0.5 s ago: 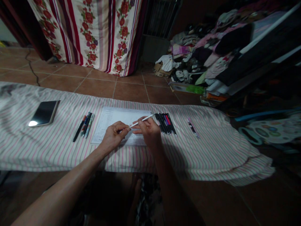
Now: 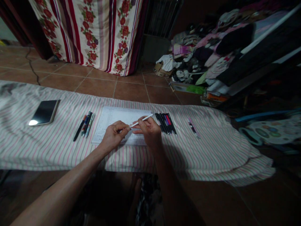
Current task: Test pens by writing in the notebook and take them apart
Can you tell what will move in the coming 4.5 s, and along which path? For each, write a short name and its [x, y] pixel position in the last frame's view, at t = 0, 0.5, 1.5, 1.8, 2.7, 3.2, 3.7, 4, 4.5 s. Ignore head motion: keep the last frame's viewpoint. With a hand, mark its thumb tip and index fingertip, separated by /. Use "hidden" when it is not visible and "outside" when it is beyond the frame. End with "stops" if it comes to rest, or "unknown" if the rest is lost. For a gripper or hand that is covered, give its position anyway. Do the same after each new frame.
right hand: [139, 120]/[139, 120] [139, 120]/[140, 120] [138, 120]/[139, 120] [137, 121]/[138, 120] [134, 124]/[134, 122] [135, 123]/[134, 123] [134, 124]/[134, 124] [134, 124]/[135, 123] [133, 127]/[135, 126]

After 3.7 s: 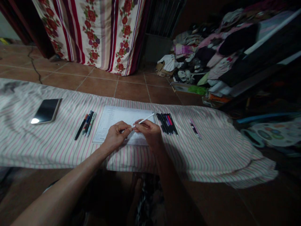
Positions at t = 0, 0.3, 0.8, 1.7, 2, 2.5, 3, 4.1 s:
thin white pen refill: [143, 120] [144, 120] [147, 120] [151, 120] [151, 120] [151, 120] [149, 120] [143, 119]
left hand: [132, 129]/[133, 134] [133, 129]/[133, 135] [134, 130]/[135, 135] [133, 131]/[136, 128] [133, 131]/[136, 124] [134, 131]/[136, 129] stops
right hand: [135, 124]/[136, 123] [136, 124]/[136, 123] [135, 127]/[137, 126] [138, 124]/[140, 124] [139, 124]/[140, 123] [139, 125]/[140, 124] [136, 126]/[137, 126] [142, 120]/[133, 120]

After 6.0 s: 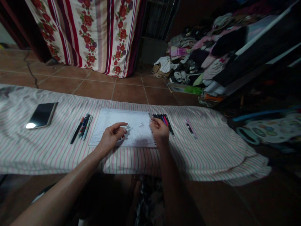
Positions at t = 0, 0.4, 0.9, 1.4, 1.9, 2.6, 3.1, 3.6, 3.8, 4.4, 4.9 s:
small pen tip cone: [142, 124] [143, 124] [142, 124] [142, 123] [144, 124] [144, 121] [137, 124] [134, 125] hidden hidden hidden

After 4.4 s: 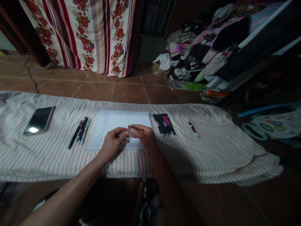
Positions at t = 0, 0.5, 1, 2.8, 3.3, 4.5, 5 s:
white pen barrel with red band: [128, 132] [128, 131] [128, 131] [44, 166] [1, 177] [81, 182] hidden
left hand: [131, 132]/[130, 132] [131, 132]/[129, 132] [131, 132]/[130, 131] [46, 176]/[53, 161] [1, 183]/[13, 171] [80, 192]/[86, 178] unknown

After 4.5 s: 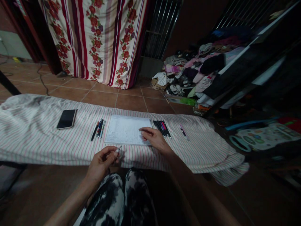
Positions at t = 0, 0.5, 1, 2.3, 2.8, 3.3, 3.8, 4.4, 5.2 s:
white pen barrel with red band: [117, 151] [118, 206] outside outside outside outside outside outside outside
small pen tip cone: hidden [142, 189] outside outside outside outside outside outside hidden
left hand: [120, 153]/[118, 151] [123, 222]/[120, 197] outside outside outside outside outside outside outside
right hand: [142, 133]/[139, 131] [143, 201]/[142, 182] outside outside outside outside outside outside outside

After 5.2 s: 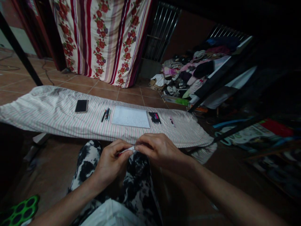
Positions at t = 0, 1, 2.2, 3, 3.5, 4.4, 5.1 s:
left hand: [133, 150]/[135, 150] [134, 152]/[133, 151] [137, 156]/[135, 155] [135, 157]/[133, 159] [136, 155]/[132, 156] [134, 152]/[133, 155] [139, 135]/[138, 137]
right hand: [136, 147]/[136, 149] [138, 146]/[133, 145] [138, 148]/[139, 153] [136, 153]/[133, 153] [134, 152]/[131, 150] [133, 148]/[132, 149] [141, 143]/[137, 138]

